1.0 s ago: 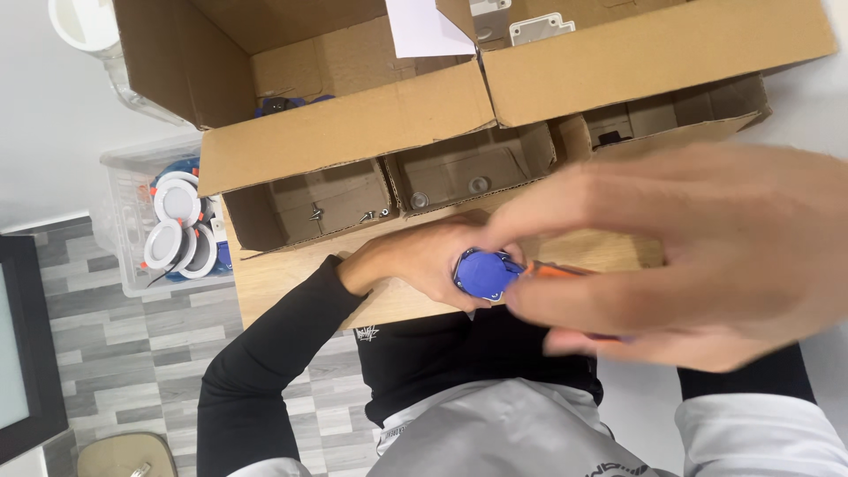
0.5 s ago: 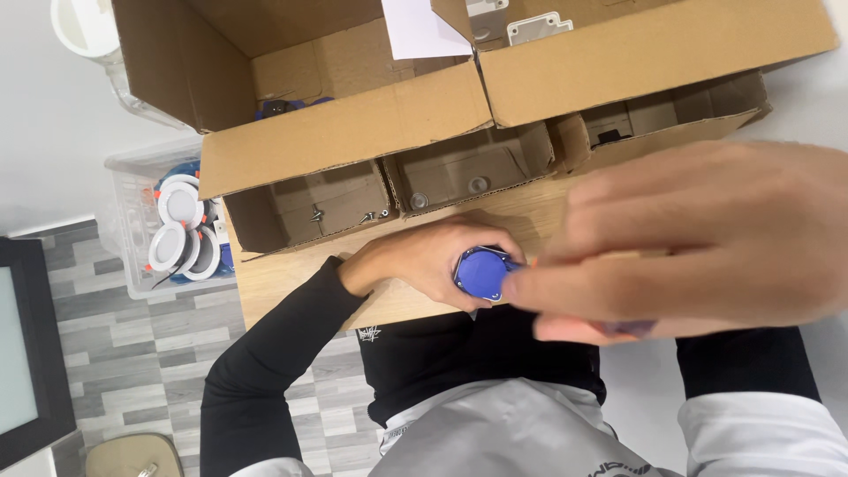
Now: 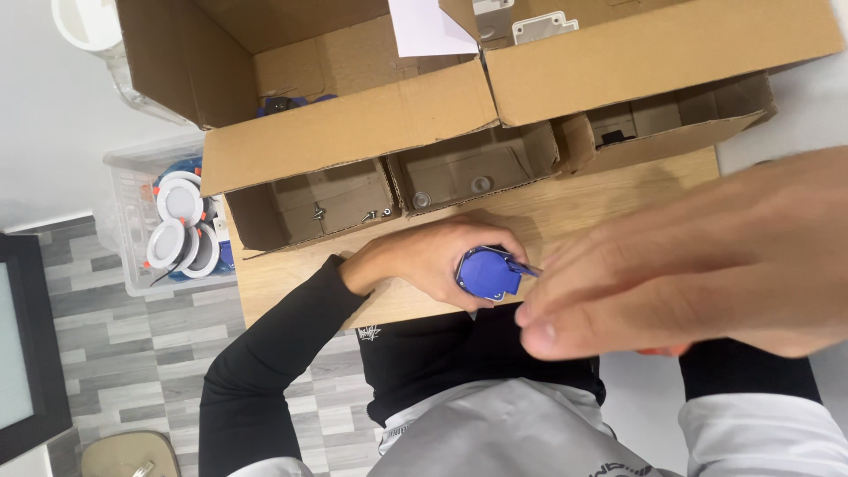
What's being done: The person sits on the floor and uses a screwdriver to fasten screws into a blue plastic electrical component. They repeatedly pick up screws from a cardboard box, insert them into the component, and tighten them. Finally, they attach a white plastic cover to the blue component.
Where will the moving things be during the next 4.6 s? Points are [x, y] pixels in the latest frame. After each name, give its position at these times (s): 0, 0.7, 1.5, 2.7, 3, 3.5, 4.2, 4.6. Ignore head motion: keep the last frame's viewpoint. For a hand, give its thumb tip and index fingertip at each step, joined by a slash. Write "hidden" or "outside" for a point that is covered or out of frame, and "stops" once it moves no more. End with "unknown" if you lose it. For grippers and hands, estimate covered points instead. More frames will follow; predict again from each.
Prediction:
blue and white electrical socket: [488, 274] [480, 273] [501, 296] [453, 181] [485, 149] [440, 156] [479, 164] [439, 181]
orange-handled screwdriver: [610, 313] [584, 315] [770, 64] [668, 132] [722, 129] [663, 175] [669, 167] [640, 193]
left hand: [487, 310]/[522, 266] [485, 306]/[510, 269] [506, 335]/[539, 288] [438, 266]/[443, 292] [471, 287]/[340, 220] [462, 263]/[404, 25] [412, 209]/[402, 181] [423, 311]/[403, 18]
right hand: [629, 291]/[527, 309] [563, 306]/[513, 274] outside/[730, 33] [624, 249]/outside [535, 226]/[560, 6] [517, 181]/[527, 108] [524, 233]/outside [501, 197]/[513, 115]

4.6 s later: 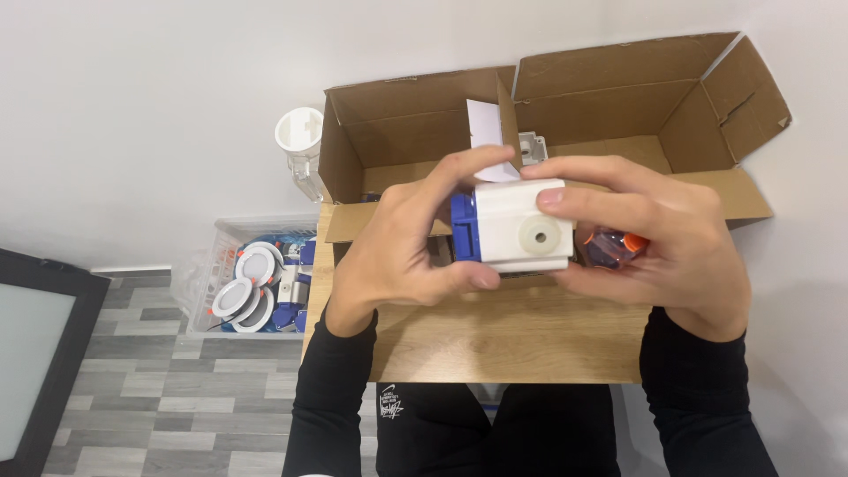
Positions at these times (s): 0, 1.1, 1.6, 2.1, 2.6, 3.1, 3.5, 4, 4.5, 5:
blue and white electrical socket: [513, 227] [509, 220] [515, 205] [506, 214] [516, 211] [508, 212] [506, 201] [530, 212] [490, 216] [521, 217]
orange-handled screwdriver: [612, 246] [607, 244] [603, 227] [601, 241] [605, 225] [605, 242] [604, 228] [626, 242] [623, 241] [611, 232]
left hand: [502, 278]/[509, 160] [505, 275]/[500, 145] [491, 237]/[516, 209] [486, 246]/[499, 157] [491, 246]/[509, 212] [492, 250]/[498, 156] [488, 243]/[501, 222] [507, 310]/[473, 146] [496, 267]/[493, 172] [489, 252]/[508, 204]
right hand: [540, 251]/[551, 200] [547, 249]/[554, 197] [556, 271]/[560, 131] [541, 251]/[550, 192] [565, 243]/[562, 131] [547, 247]/[555, 206] [594, 271]/[580, 129] [549, 262]/[589, 162] [543, 289]/[569, 174] [549, 253]/[554, 159]

